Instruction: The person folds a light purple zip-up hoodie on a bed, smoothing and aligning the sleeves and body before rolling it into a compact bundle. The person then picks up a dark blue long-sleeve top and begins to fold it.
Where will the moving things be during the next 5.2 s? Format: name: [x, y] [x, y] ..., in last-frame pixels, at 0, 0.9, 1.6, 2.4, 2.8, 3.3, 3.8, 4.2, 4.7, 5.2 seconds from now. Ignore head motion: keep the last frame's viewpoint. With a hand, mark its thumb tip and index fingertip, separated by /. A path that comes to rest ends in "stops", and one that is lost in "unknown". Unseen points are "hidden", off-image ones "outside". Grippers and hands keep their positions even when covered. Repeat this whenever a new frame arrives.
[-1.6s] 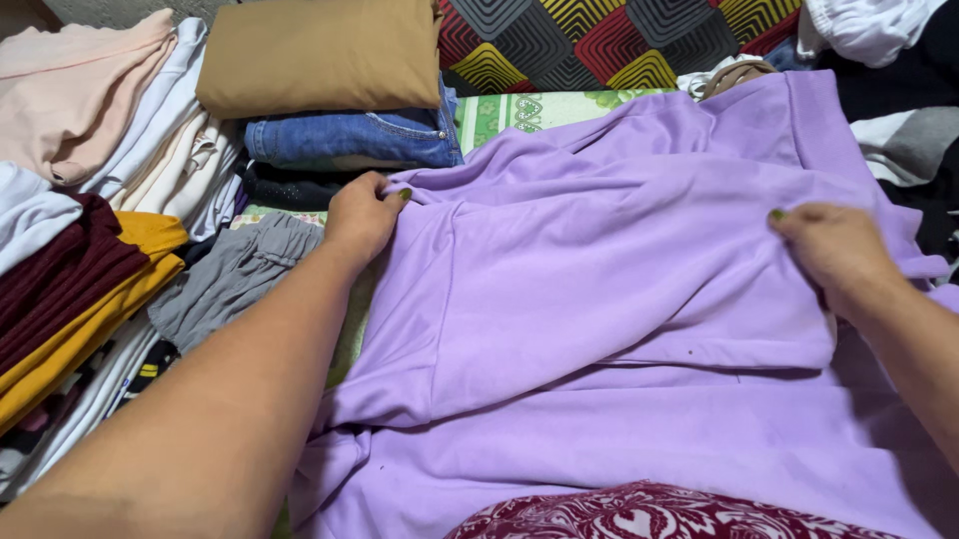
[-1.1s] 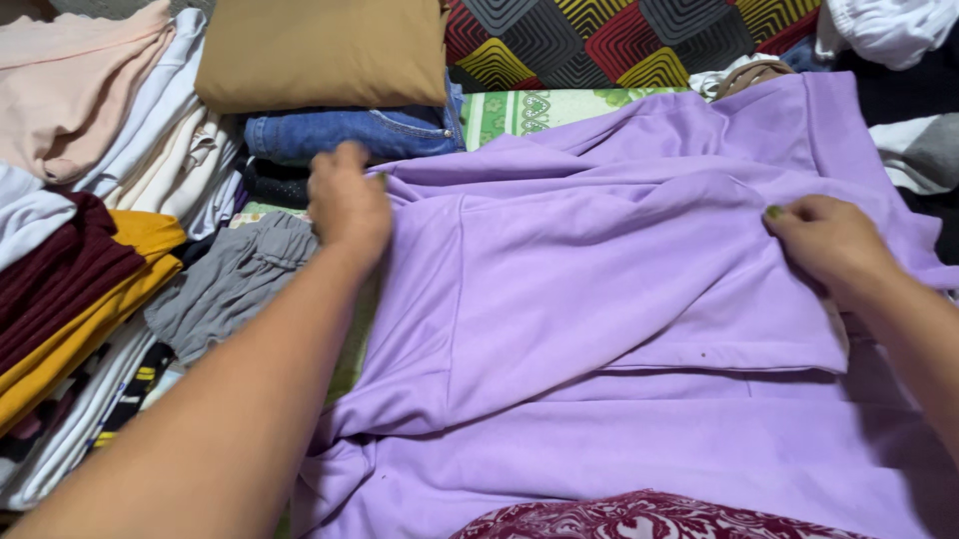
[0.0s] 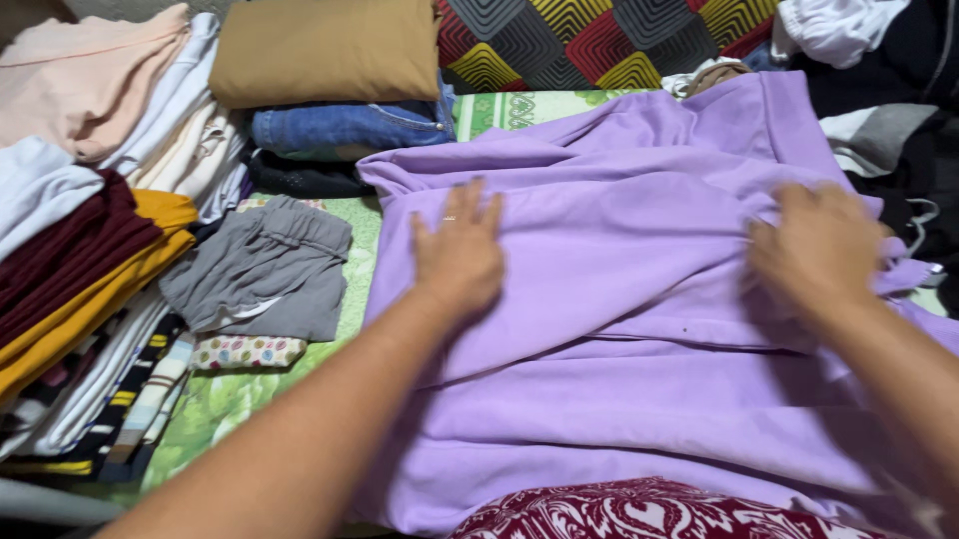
light purple zip-up hoodie: [629, 296] [621, 292] [651, 316] [646, 291] [641, 267] [643, 259] [663, 250] stops
left hand: [504, 250]/[500, 197] [577, 347]/[603, 306] outside/[695, 432] [531, 425]/[552, 396] [482, 304]/[489, 294] [437, 347]/[437, 281] [482, 258]/[466, 260] [482, 245]/[468, 253] [471, 233]/[452, 239] [407, 237]/[400, 235]
right hand: [739, 216]/[761, 194] [698, 321]/[682, 305] [717, 481]/[701, 412] [843, 450]/[806, 382] [870, 336]/[840, 305] [860, 385]/[844, 324] [857, 348]/[833, 249] [914, 270]/[893, 250] [872, 252]/[862, 226] [880, 228]/[890, 202]

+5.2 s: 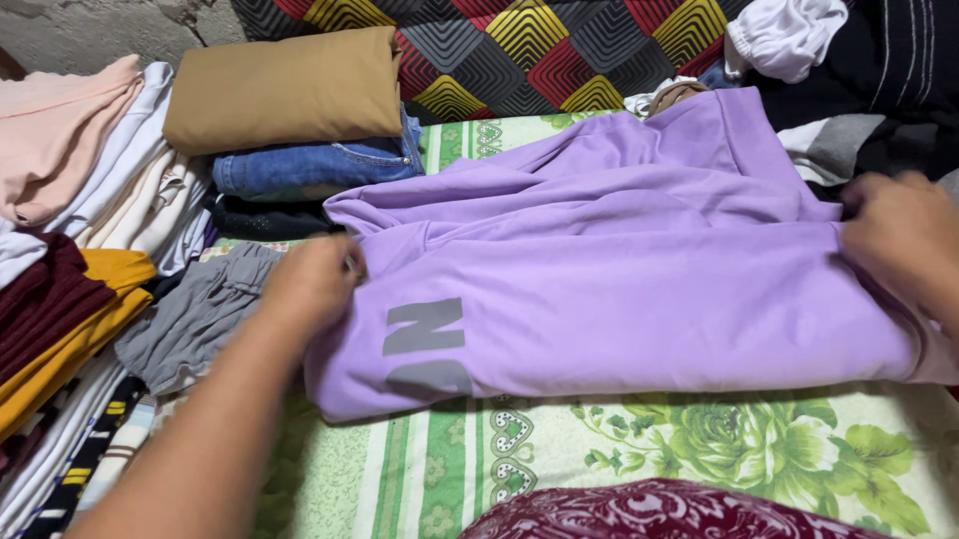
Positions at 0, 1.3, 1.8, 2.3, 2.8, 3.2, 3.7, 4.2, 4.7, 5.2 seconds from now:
light purple zip-up hoodie: [622, 262] [611, 265] [606, 260] [611, 267] [611, 292] [599, 287] [596, 300] [593, 302] [577, 301] [568, 306]
left hand: [368, 268]/[361, 265] [514, 162]/[508, 136] [482, 160]/[490, 139] [502, 273]/[506, 265] [498, 333]/[510, 322] [399, 222]/[383, 229] [349, 250]/[342, 257] [317, 231]/[320, 233] [354, 182]/[362, 170] [437, 252]/[403, 220]
right hand: [826, 227]/[832, 202] [635, 141]/[629, 96] [685, 139]/[682, 114] [837, 269]/[828, 250] [837, 332]/[817, 318] [628, 195]/[631, 182] [650, 216]/[656, 216] [773, 197]/[816, 195] [759, 185]/[776, 197] [820, 207]/[831, 218]

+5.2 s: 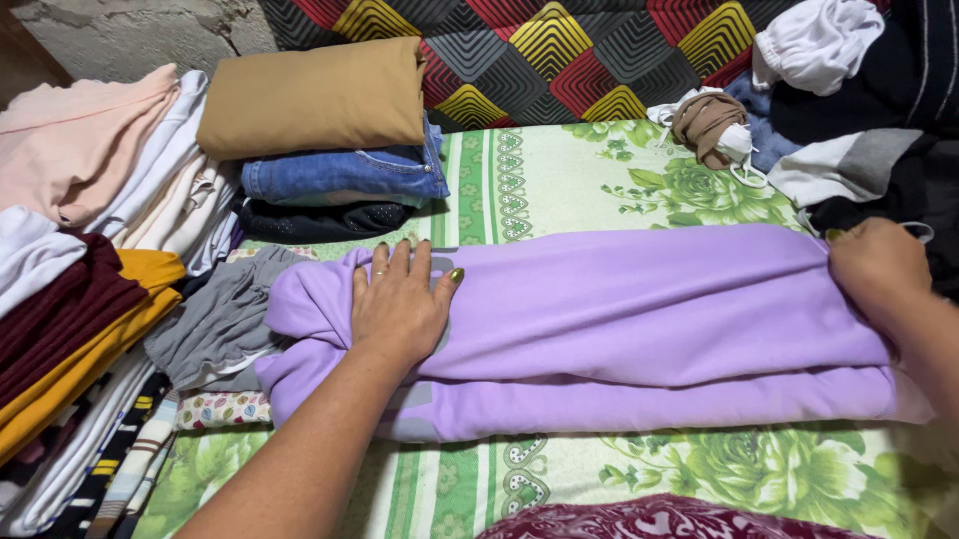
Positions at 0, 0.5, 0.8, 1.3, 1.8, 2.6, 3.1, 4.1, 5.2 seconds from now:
light purple zip-up hoodie: [584, 326] [586, 321] [593, 313] [585, 309] [574, 330] [587, 331] [576, 346] [568, 312] [575, 331]
left hand: [458, 272]/[425, 239] [572, 353]/[562, 284] [629, 353]/[632, 322] [627, 379]/[632, 371] [611, 328]/[614, 322] [282, 329]/[278, 272] [276, 332]/[284, 312] [320, 281]/[298, 323] [344, 309]/[347, 303]
right hand: [845, 234]/[856, 245] [835, 261]/[859, 286] [879, 282]/[899, 282] [925, 296]/[907, 297] [880, 309]/[900, 294] [595, 277]/[606, 234] [435, 370]/[430, 355] [444, 269]/[453, 230] [437, 323]/[440, 268]

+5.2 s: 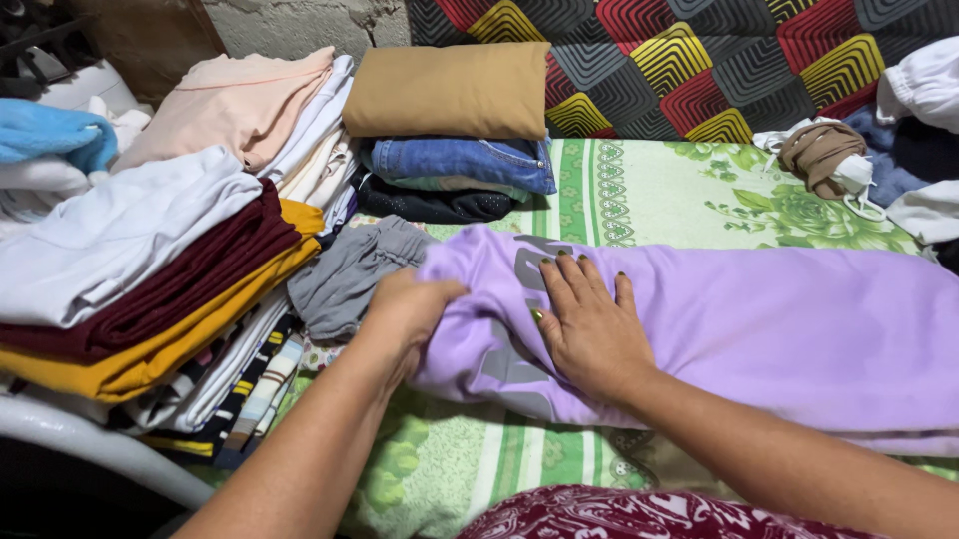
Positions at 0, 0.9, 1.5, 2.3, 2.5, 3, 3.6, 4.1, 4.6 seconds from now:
light purple zip-up hoodie: [689, 341] [778, 342] [782, 343] [805, 331] [834, 328] [873, 337] [835, 290] [825, 282] [807, 288]
left hand: [469, 286]/[467, 283] [815, 378]/[804, 368] [685, 315]/[647, 253] [761, 318]/[731, 247] [777, 307]/[753, 236] [818, 321]/[812, 247] [684, 311]/[717, 253] [648, 290]/[657, 258] [652, 338]/[658, 295]
right hand: [546, 315]/[553, 264] [772, 306]/[733, 304] [801, 253]/[751, 273] [852, 272]/[833, 272] [917, 289]/[898, 279] outside outside/[934, 320] outside [938, 336]/[922, 346]

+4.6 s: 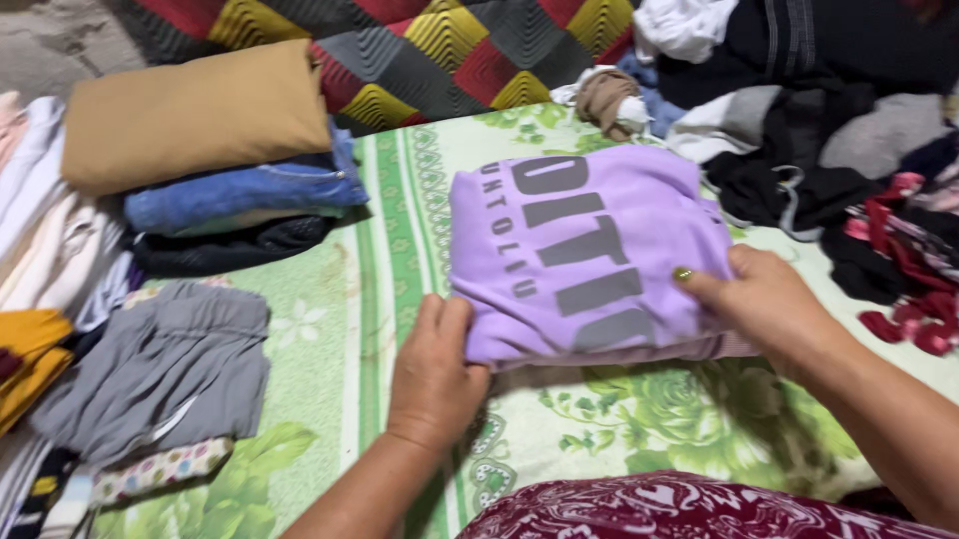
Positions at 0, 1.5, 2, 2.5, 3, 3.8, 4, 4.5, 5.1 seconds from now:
light purple zip-up hoodie: [596, 258] [637, 286] [653, 294] [642, 280] [643, 287] [549, 279] [539, 280] [567, 283] [537, 270]
left hand: [477, 353]/[468, 311] [518, 171]/[510, 191] [542, 157]/[522, 176] [576, 235]/[559, 196] [523, 234]/[536, 247] [415, 298]/[430, 271] [515, 283]/[502, 236] [584, 352]/[572, 292] [473, 236]/[479, 240]
right hand: [702, 267]/[696, 276] [707, 154]/[710, 166] [720, 199]/[722, 206] [609, 232]/[611, 189] [691, 231]/[675, 247] [715, 222]/[695, 211] [569, 180]/[559, 151] [587, 237]/[594, 201] [624, 248]/[614, 217]

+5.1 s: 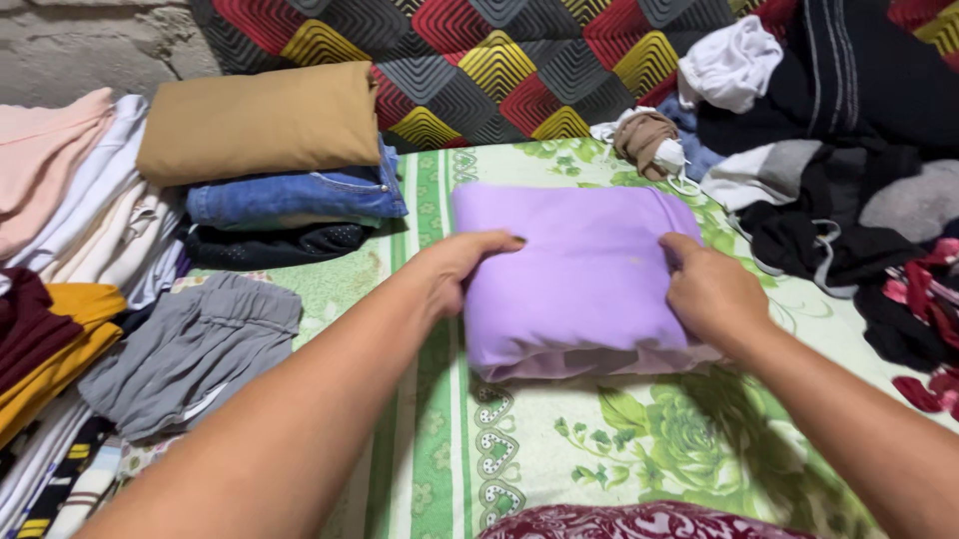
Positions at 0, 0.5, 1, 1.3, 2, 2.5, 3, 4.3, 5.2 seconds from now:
light purple zip-up hoodie: [581, 277] [629, 148] [581, 292] [584, 295] [586, 307] [583, 308] [586, 312] [151, 275] outside
left hand: [526, 235]/[529, 242] [630, 228]/[667, 172] [551, 291]/[526, 251] [513, 224]/[504, 234] [492, 235]/[451, 212] [558, 239]/[540, 208] [516, 241]/[491, 213] outside/[27, 198] outside
right hand: [670, 265]/[662, 236] [652, 171]/[619, 196] [683, 229]/[662, 252] [654, 224]/[636, 241] [651, 238]/[664, 237] [571, 229]/[569, 203] [623, 248]/[619, 225] [250, 195]/[258, 140] outside

